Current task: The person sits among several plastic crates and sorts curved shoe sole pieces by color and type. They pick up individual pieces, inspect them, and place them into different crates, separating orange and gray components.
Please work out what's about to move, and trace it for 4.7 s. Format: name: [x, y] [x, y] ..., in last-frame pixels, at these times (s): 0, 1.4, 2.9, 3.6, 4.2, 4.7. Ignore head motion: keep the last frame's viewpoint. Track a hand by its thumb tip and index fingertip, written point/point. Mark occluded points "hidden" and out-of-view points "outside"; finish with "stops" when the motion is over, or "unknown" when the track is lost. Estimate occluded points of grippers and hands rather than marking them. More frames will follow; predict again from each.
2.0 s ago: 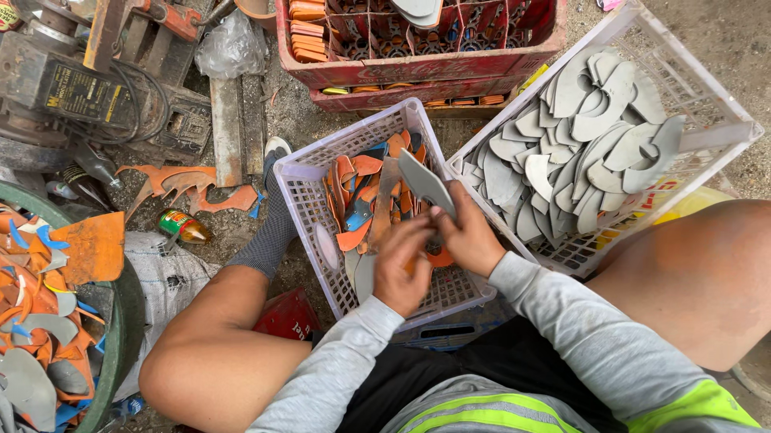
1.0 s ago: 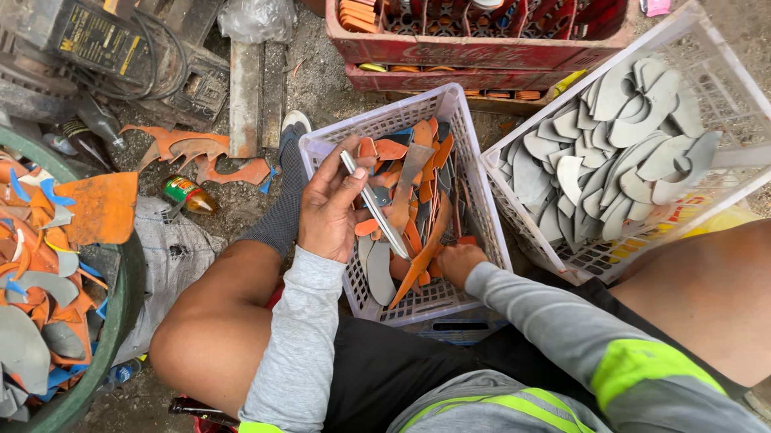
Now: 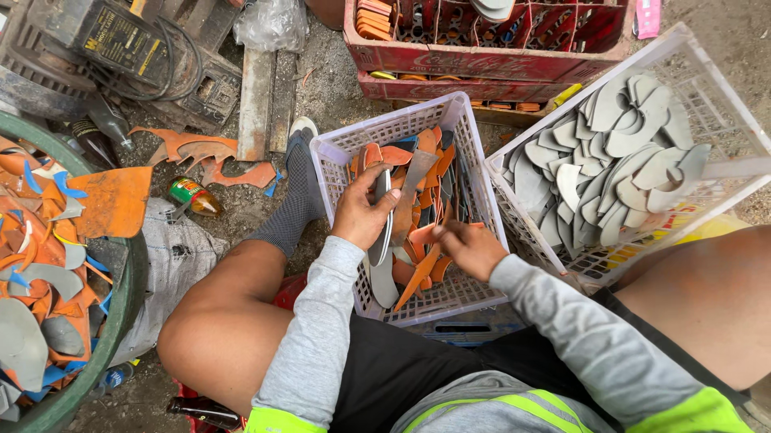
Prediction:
stack of curved gray and orange sole pieces: [382, 219] [427, 215] [416, 197] outside outside outside
left hand: [398, 194]/[389, 166] [408, 181]/[411, 182] [390, 160]/[397, 135] [384, 167]/[392, 156] [391, 174]/[393, 164] [440, 205]/[445, 192]
right hand: [441, 230]/[444, 236] [451, 207]/[451, 194] [431, 251]/[425, 209] [470, 4]/outside unknown

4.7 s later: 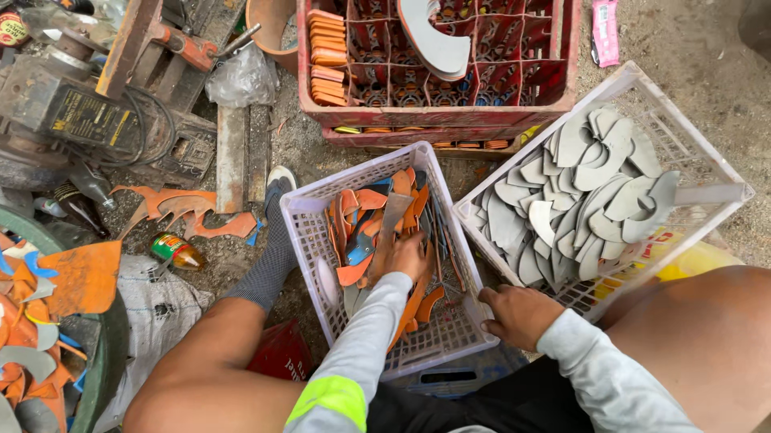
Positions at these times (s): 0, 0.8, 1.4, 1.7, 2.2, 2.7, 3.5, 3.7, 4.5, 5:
stack of curved white, gray and orange sole pieces: hidden hidden [395, 244] [381, 268] [348, 250] [361, 238] [313, 228] [319, 230] [310, 251] [288, 259]
left hand: [419, 245]/[424, 231] [432, 240]/[434, 232] [380, 236]/[378, 235] [370, 259]/[371, 258] [347, 256]/[340, 230] [338, 236]/[341, 235] [299, 226]/[295, 215] [307, 226]/[306, 213] [278, 227]/[287, 206] [260, 224]/[264, 205]
right hand: [476, 317]/[475, 291] [454, 290]/[458, 267] [464, 238]/[463, 226] [420, 322]/[411, 306] [408, 250]/[398, 238] [407, 254]/[390, 229] [391, 255]/[390, 243] [394, 223]/[395, 233] [329, 284]/[315, 251] [359, 272]/[366, 269]

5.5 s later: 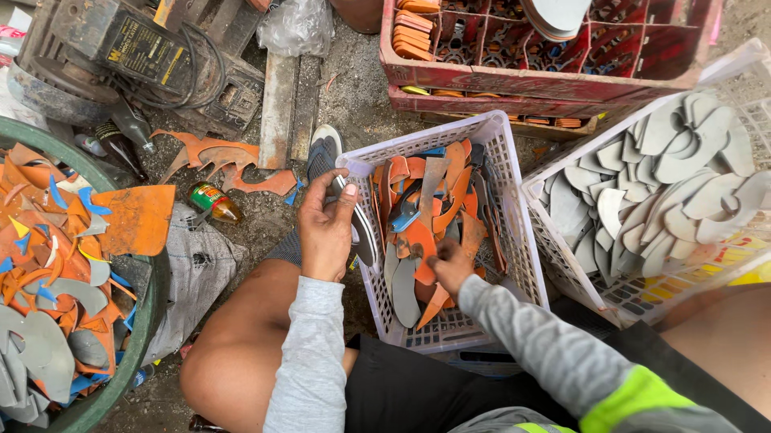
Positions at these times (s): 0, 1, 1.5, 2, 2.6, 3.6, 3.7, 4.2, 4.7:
stack of curved white, gray and orange sole pieces: [359, 223] [413, 224] [413, 217] [417, 223] [428, 216] outside [551, 13] stops
left hand: [355, 188]/[348, 173] [392, 192]/[399, 176] [393, 187]/[403, 171] [400, 187]/[406, 161] [399, 179]/[410, 155] [407, 184]/[405, 168] [412, 193]/[406, 178] [427, 224]/[427, 214] [452, 247]/[454, 236]
right hand: [424, 253]/[430, 246] [436, 245]/[427, 215] [432, 254]/[425, 214] [434, 283]/[425, 217] [439, 281]/[426, 208] [520, 4]/outside [528, 70]/[547, 22] [505, 299]/[503, 270] [497, 289]/[494, 260]

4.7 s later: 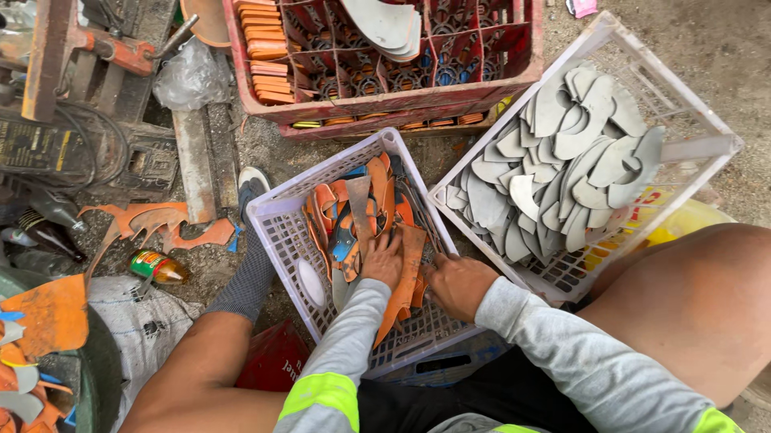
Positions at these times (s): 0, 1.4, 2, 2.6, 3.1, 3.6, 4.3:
stack of curved gray, cream and orange sole pieces: hidden [415, 202] [411, 201] [435, 187] [439, 181] [425, 210] [303, 254]
long jagged orange offcut: [404, 283] [404, 283] [404, 283] [407, 257] [294, 259] outside outside
left hand: [397, 257]/[399, 245] [375, 296]/[384, 288] [345, 225]/[359, 233] [405, 259]/[396, 253] [275, 296]/[278, 280] unknown
right hand: [432, 296]/[426, 267] [434, 218]/[439, 216] [432, 224]/[433, 218] [434, 223]/[441, 217] [446, 212]/[445, 205] [434, 231]/[441, 221] [412, 250]/[408, 234]

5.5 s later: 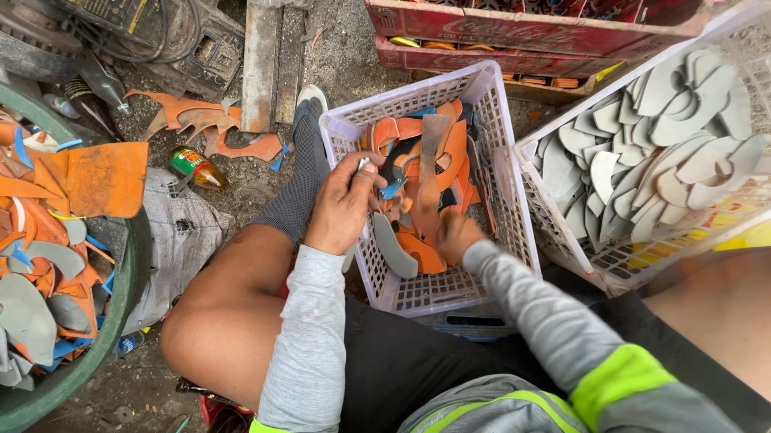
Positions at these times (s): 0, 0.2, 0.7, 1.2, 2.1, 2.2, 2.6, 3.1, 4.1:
stack of curved gray, cream and orange sole pieces: [358, 192] [364, 184] [383, 218] [380, 219] [371, 184] [364, 176] [383, 210] [388, 188] [452, 224]
notched pale orange offcut: [428, 223] [445, 217] [414, 170] [414, 181] [402, 217] [402, 217] hidden hidden hidden
left hand: [374, 167]/[384, 164] [387, 176]/[381, 178] [403, 184]/[400, 189] [398, 187]/[396, 191] [386, 180]/[376, 173] [383, 175]/[369, 158] [400, 188]/[391, 158] [402, 194]/[395, 163] [444, 179]/[454, 157]
right hand: [434, 229]/[444, 229] [465, 211]/[471, 220] [476, 206]/[473, 195] [478, 231]/[473, 221] [441, 266]/[424, 255] [453, 240]/[455, 229] [438, 235]/[453, 238] [449, 212]/[462, 207] [461, 217]/[467, 202]

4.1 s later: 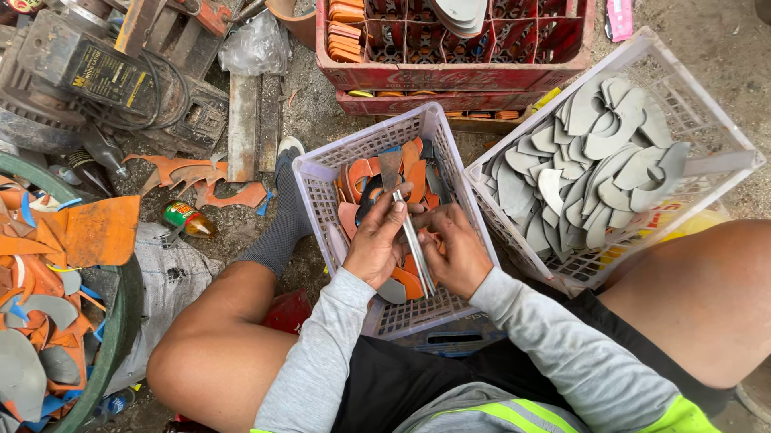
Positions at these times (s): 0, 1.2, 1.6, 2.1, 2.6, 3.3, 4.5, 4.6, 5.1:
stack of curved gray, cream and orange sole pieces: [413, 244] [415, 219] [388, 243] [391, 231] [356, 218] [345, 222] [400, 226] [400, 227] [393, 229]
left hand: [400, 204]/[409, 186] [372, 196]/[379, 183] [363, 195]/[379, 183] [356, 188]/[382, 170] [325, 184]/[335, 162] [347, 199]/[340, 178] [369, 195]/[382, 181] [369, 193]/[379, 177] [362, 191]/[376, 178]
right hand: [421, 237]/[425, 224] [438, 222]/[436, 212] [461, 212]/[463, 205] [401, 273]/[402, 241] [415, 238]/[418, 210] [427, 242]/[437, 227] [407, 257]/[397, 215] [408, 260]/[398, 217] [408, 278]/[395, 223]

